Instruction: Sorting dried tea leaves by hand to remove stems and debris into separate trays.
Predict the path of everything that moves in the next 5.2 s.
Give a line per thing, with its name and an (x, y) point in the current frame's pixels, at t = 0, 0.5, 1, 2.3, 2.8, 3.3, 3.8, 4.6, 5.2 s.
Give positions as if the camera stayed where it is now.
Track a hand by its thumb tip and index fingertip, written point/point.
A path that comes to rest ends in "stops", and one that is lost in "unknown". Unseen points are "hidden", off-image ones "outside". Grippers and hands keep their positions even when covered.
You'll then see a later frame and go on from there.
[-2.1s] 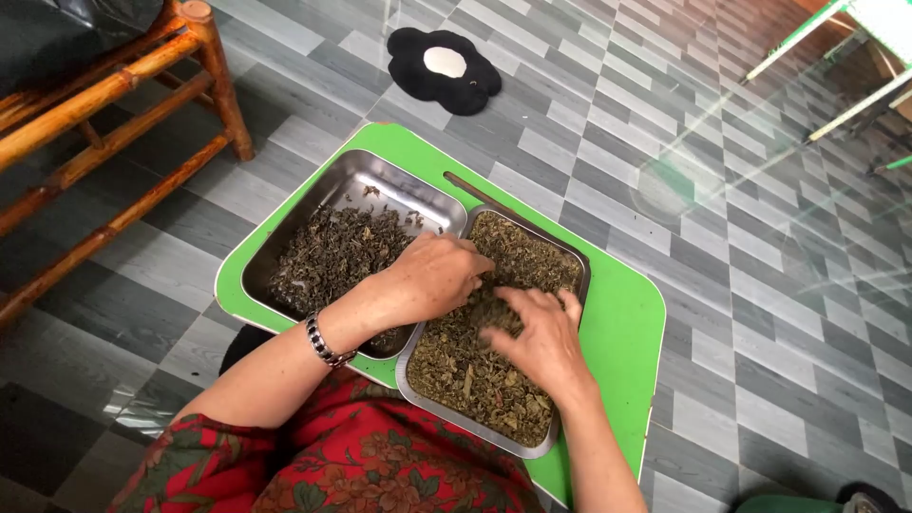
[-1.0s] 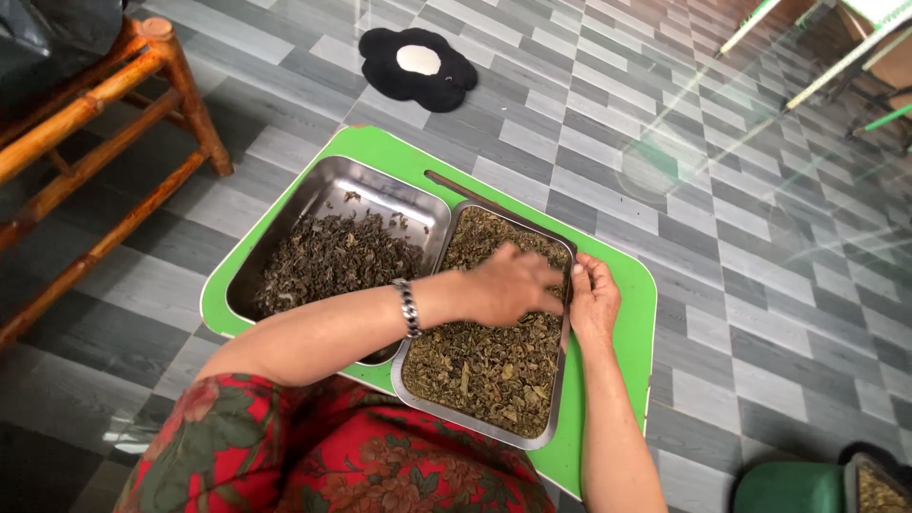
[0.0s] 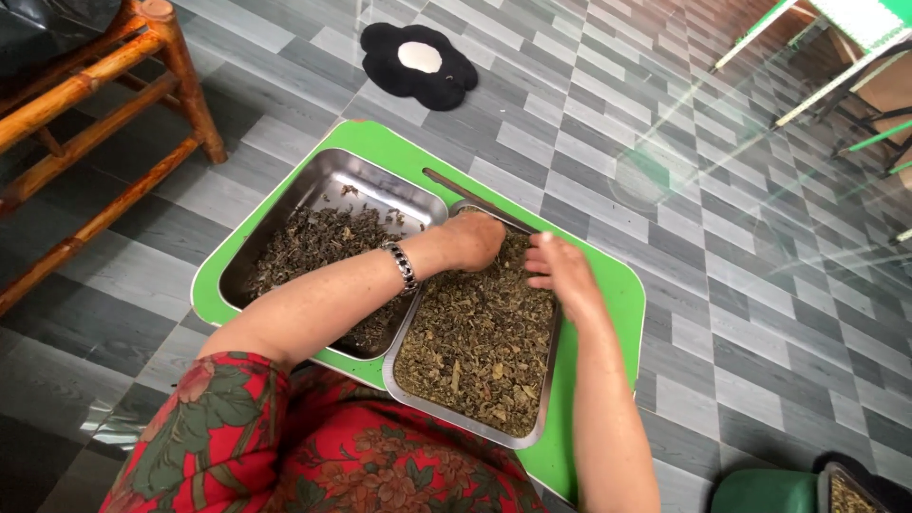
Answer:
left hand: (484, 249)/(477, 260) (490, 286)/(501, 293) (474, 304)/(475, 307) (471, 339)/(487, 320) (486, 279)/(489, 275) (531, 322)/(530, 325) (519, 301)/(507, 303) (507, 260)/(509, 262) (490, 262)/(497, 271)
right hand: (543, 232)/(531, 239) (544, 257)/(512, 274) (522, 331)/(518, 332) (501, 358)/(508, 336) (536, 292)/(539, 285) (553, 290)/(557, 286) (512, 330)/(514, 325) (487, 325)/(481, 315) (521, 294)/(508, 286)

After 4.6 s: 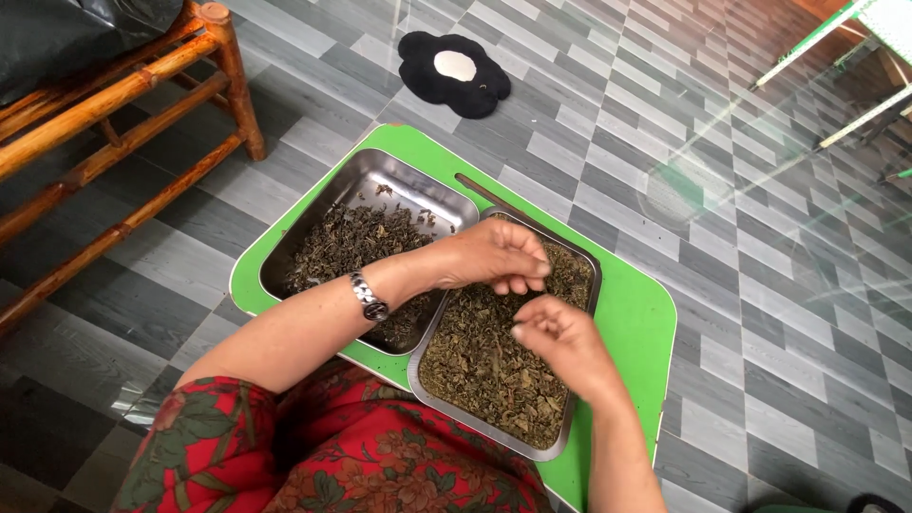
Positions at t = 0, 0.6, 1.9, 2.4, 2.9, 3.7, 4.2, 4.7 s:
left hand: (544, 267)/(545, 270) (525, 269)/(531, 278) (484, 345)/(493, 336) (506, 319)/(506, 314) (470, 376)/(463, 370) (521, 307)/(525, 306) (523, 301)/(521, 306) (517, 289)/(513, 296)
right hand: (518, 332)/(512, 322) (553, 303)/(541, 294) (487, 397)/(470, 382) (541, 338)/(534, 325) (534, 337)/(528, 335) (527, 316)/(525, 299) (531, 309)/(530, 303) (512, 345)/(504, 343)

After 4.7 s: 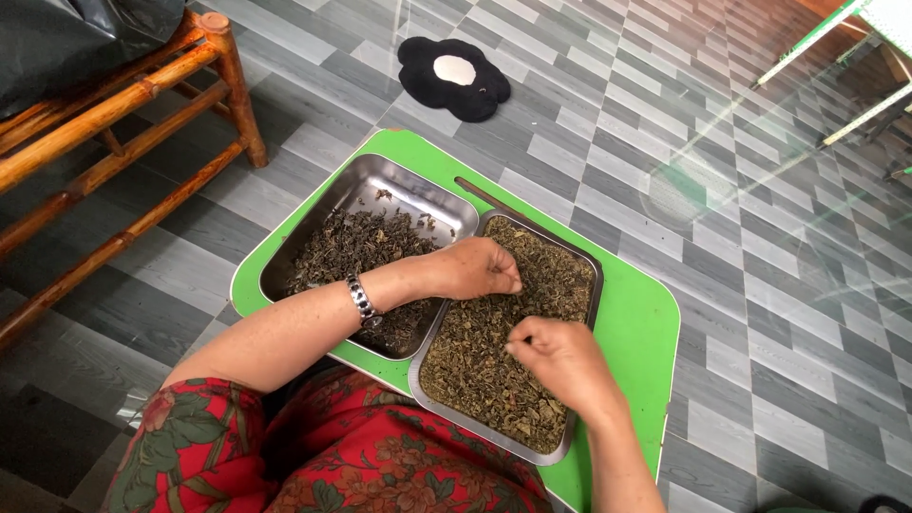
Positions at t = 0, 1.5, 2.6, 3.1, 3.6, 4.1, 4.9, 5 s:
left hand: (517, 291)/(513, 298) (519, 288)/(509, 282) (520, 307)/(514, 308) (520, 287)/(522, 296) (548, 296)/(553, 293) (517, 300)/(516, 301) (489, 339)/(474, 336) (490, 362)/(484, 360)
right hand: (512, 347)/(504, 345) (614, 293)/(602, 297) (600, 305)/(594, 293) (568, 310)/(556, 301) (550, 296)/(542, 310) (595, 292)/(586, 296) (592, 309)/(580, 295) (589, 307)/(576, 294)

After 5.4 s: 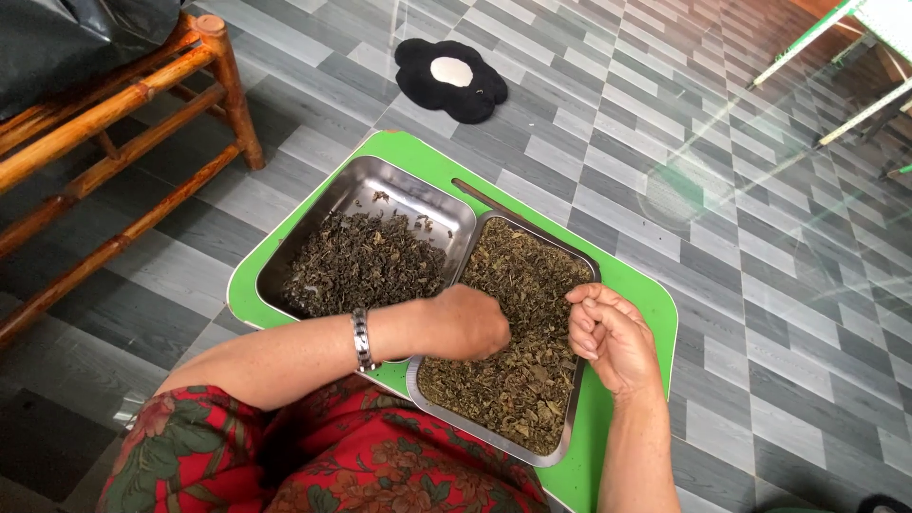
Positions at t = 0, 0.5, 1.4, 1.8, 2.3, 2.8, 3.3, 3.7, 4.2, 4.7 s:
left hand: (482, 346)/(475, 353) (514, 304)/(521, 312) (473, 355)/(468, 355) (486, 295)/(470, 290) (526, 300)/(515, 297) (557, 292)/(551, 297) (547, 251)/(563, 245) (550, 271)/(559, 271) (551, 284)/(560, 280) (539, 356)/(548, 365)
right hand: (585, 304)/(571, 293) (561, 316)/(544, 311) (568, 308)/(558, 308) (551, 326)/(539, 318) (570, 311)/(557, 314) (571, 312)/(561, 314) (525, 325)/(521, 325) (532, 333)/(527, 328) (529, 330)/(525, 326) (569, 303)/(565, 300)

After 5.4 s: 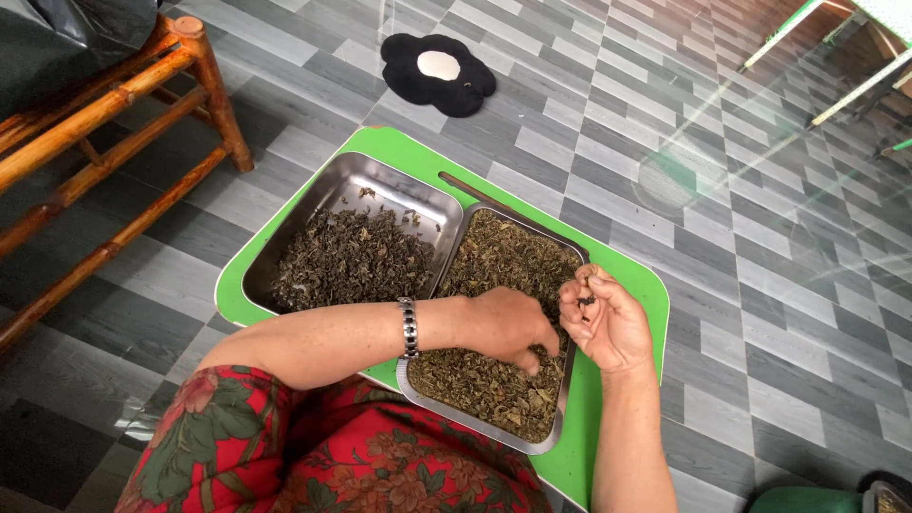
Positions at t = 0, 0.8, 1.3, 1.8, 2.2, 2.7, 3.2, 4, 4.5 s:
deep steel tray of dark tea stems: (352, 252) (352, 252) (352, 252) (352, 252) (352, 252) (354, 253) (345, 235) (334, 222) (334, 222)
left hand: (537, 366)/(554, 361) (528, 353)/(535, 345) (466, 280)/(455, 272) (445, 270)/(433, 272) (452, 263)/(433, 266) (424, 328)/(406, 317) (413, 304)/(388, 309) (418, 268)/(416, 273) (418, 282)/(426, 253)
right hand: (591, 280)/(584, 280) (592, 287)/(584, 275) (562, 313)/(546, 318) (509, 320)/(501, 307) (531, 306)/(511, 305) (439, 193)/(437, 148) (408, 389)/(412, 305) (484, 305)/(501, 272) (555, 289)/(547, 270)

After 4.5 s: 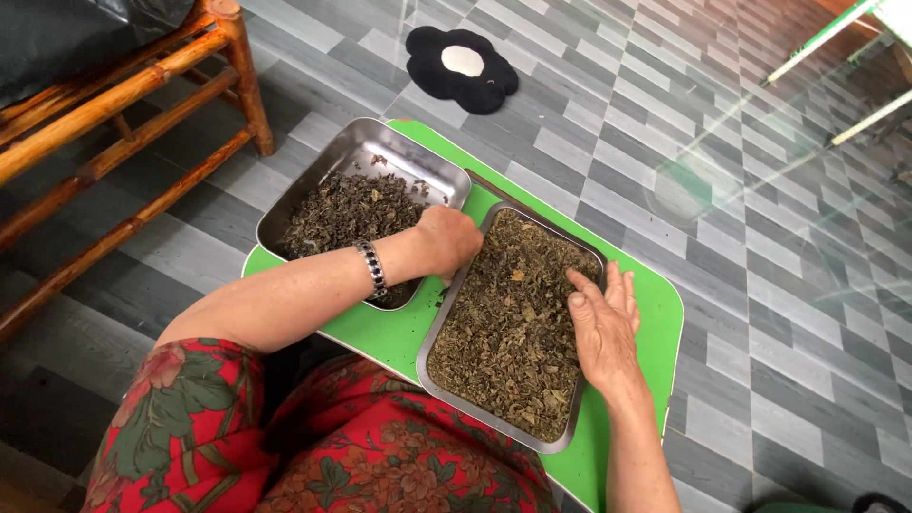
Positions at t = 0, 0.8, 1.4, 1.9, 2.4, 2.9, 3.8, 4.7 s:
left hand: (438, 276)/(447, 248) (451, 252)/(448, 248) (505, 277)/(483, 271) (427, 225)/(423, 214) (426, 295)/(411, 287) (484, 258)/(473, 257) (528, 285)/(521, 298) (527, 275)/(505, 296)
right hand: (581, 293)/(570, 273) (525, 288)/(512, 267) (533, 278)/(523, 275) (501, 265)/(500, 267) (580, 262)/(571, 253) (534, 288)/(527, 285) (550, 301)/(539, 292) (560, 298)/(547, 295)

